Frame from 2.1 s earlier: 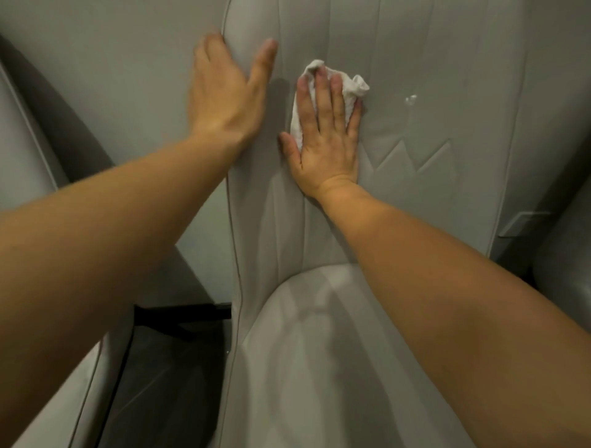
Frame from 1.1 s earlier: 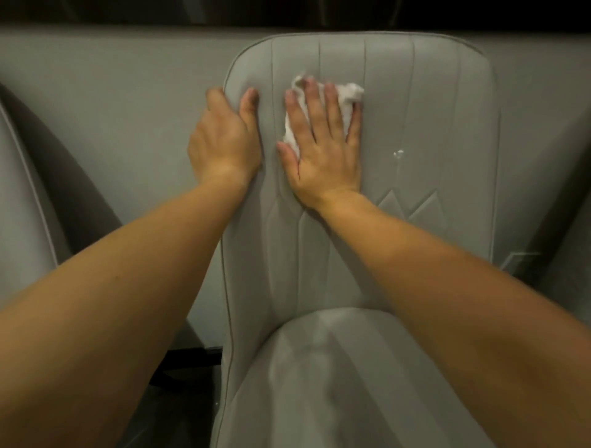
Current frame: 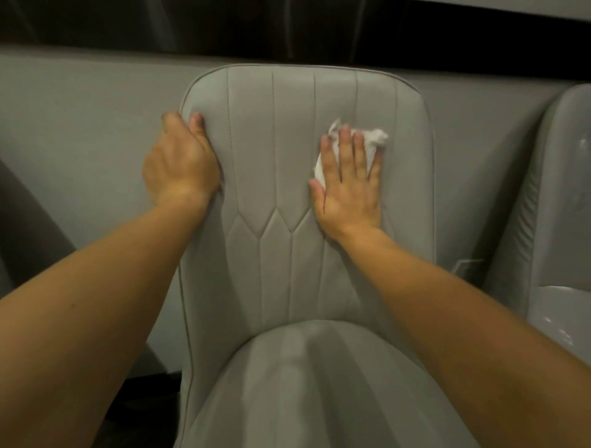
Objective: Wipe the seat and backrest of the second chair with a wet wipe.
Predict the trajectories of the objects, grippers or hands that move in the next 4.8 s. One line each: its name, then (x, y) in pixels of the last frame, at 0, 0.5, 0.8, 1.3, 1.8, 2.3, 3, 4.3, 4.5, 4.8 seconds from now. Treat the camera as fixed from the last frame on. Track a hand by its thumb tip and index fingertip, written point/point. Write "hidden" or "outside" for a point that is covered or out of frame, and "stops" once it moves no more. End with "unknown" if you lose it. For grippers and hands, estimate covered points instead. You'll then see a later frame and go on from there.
white wet wipe: (349, 153) (383, 89) (391, 134) (379, 212) (356, 133) (247, 219) (386, 204) (362, 342) stops
left hand: (191, 112)/(179, 129) (191, 114)/(178, 129) (191, 114)/(177, 127) (190, 115)/(177, 128) (190, 113)/(177, 127) (193, 111)/(184, 126) (195, 112)/(176, 124) (312, 382)/(293, 334) (312, 384)/(288, 345) (314, 384)/(289, 343)
right hand: (315, 179)/(331, 137) (343, 119)/(361, 72) (353, 165)/(369, 119) (358, 243)/(362, 201) (316, 145)/(352, 115) (215, 232)/(237, 201) (372, 232)/(372, 192) (345, 370)/(346, 340) (331, 365)/(341, 334) (336, 360)/(344, 338)

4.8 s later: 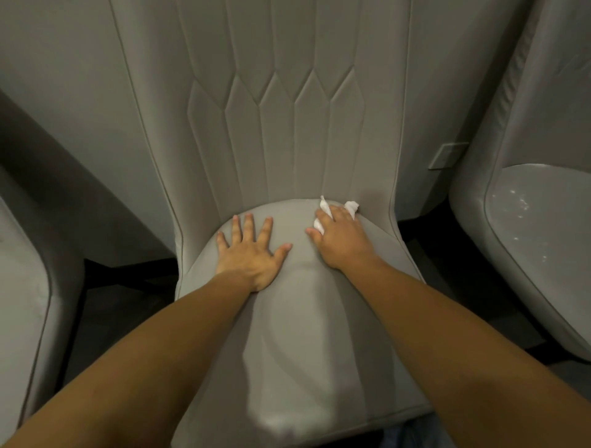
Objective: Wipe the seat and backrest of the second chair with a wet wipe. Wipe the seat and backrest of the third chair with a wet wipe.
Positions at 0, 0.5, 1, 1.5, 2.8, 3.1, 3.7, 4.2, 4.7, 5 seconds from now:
white wet wipe: (333, 213) (339, 226) (392, 156) hidden hidden hidden outside outside (589, 199) (540, 185)
left hand: (287, 241)/(268, 214) (294, 249)/(272, 227) (269, 157)/(247, 103) unknown
right hand: (309, 227)/(319, 212) (333, 235)/(340, 225) (377, 166)/(385, 143) unknown

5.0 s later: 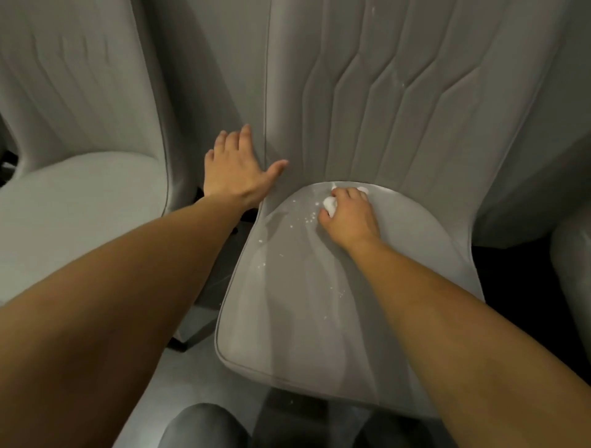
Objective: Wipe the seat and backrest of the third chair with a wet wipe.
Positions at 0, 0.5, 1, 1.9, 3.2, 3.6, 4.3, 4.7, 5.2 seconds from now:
white wet wipe: (334, 202) (349, 191) (346, 192) (280, 230) (381, 224) (380, 225) (382, 223) (360, 191) (408, 218)
left hand: (285, 158)/(243, 125) (299, 150)/(267, 139) (290, 145)/(261, 144) (288, 144)/(263, 142) (281, 153)/(257, 142) (305, 203)/(287, 198) (329, 236)/(324, 205) stops
right hand: (324, 208)/(335, 192) (312, 189)/(334, 181) (314, 190)/(340, 183) (251, 249)/(264, 216) (341, 233)/(365, 210) (338, 236)/(362, 214) (350, 235)/(364, 211) (341, 202)/(347, 184) (380, 223)/(406, 209)

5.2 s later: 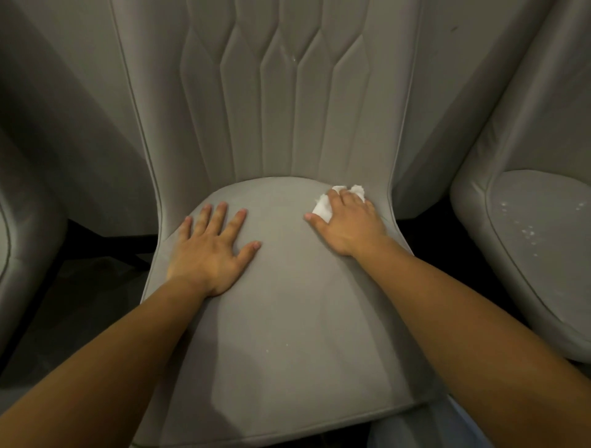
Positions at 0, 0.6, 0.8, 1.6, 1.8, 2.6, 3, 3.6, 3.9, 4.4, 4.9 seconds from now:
white wet wipe: (334, 201) (407, 343) (402, 326) (246, 360) (305, 347) (228, 307) (280, 238) (285, 195) (286, 195) (286, 194) outside
left hand: (256, 239)/(242, 205) (258, 241)/(241, 207) (257, 241)/(239, 208) (258, 242)/(241, 209) (257, 242)/(240, 208) (193, 147)/(187, 144) (169, 96)/(93, 61) (176, 84)/(137, 101) (181, 54)/(148, 73) (159, 4)/(126, 26) (154, 4)/(124, 30)
right hand: (308, 213)/(330, 194) (365, 383)/(391, 317) (360, 357)/(382, 296) (213, 443)/(217, 356) (286, 398)/(280, 341) (194, 356)/(195, 306) (249, 258)/(254, 228) (264, 205)/(264, 195) (266, 207)/(265, 196) (269, 198)/(267, 205) outside

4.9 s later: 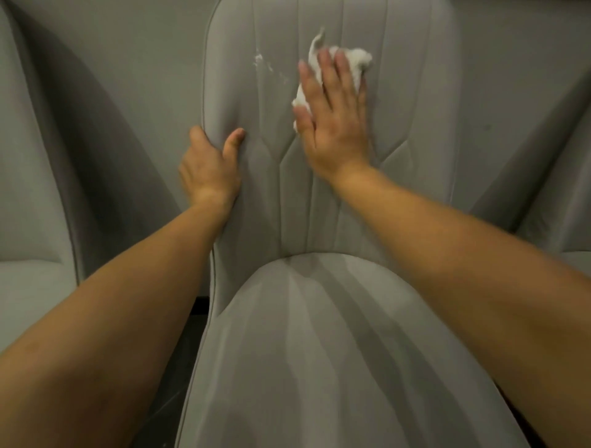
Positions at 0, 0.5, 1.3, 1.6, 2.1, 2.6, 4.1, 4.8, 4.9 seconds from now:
white wet wipe: (331, 74) (245, 34) (341, 4) (354, 16) (325, 158) (342, 64) (258, 33) (390, 73) (389, 118)
left hand: (236, 127)/(207, 143) (227, 124)/(207, 146) (225, 124)/(208, 148) (224, 124)/(209, 147) (225, 124)/(208, 146) (224, 125)/(208, 146) stops
right hand: (300, 100)/(309, 66) (222, 58)/(216, 14) (305, 26)/outside (325, 27)/outside (315, 172)/(318, 143) (301, 91)/(332, 39) (225, 58)/outside (368, 91)/(384, 50) (367, 136)/(381, 96)

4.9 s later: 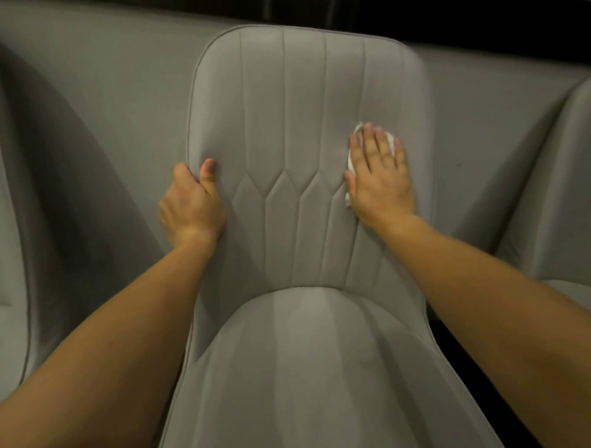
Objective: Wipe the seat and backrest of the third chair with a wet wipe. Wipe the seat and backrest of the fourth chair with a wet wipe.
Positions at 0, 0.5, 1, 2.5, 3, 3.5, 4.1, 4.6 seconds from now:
white wet wipe: (368, 155) (394, 133) (422, 187) outside hidden hidden hidden hidden
right hand: (349, 171)/(360, 135) (381, 154)/(384, 117) (399, 210)/(415, 173) outside unknown

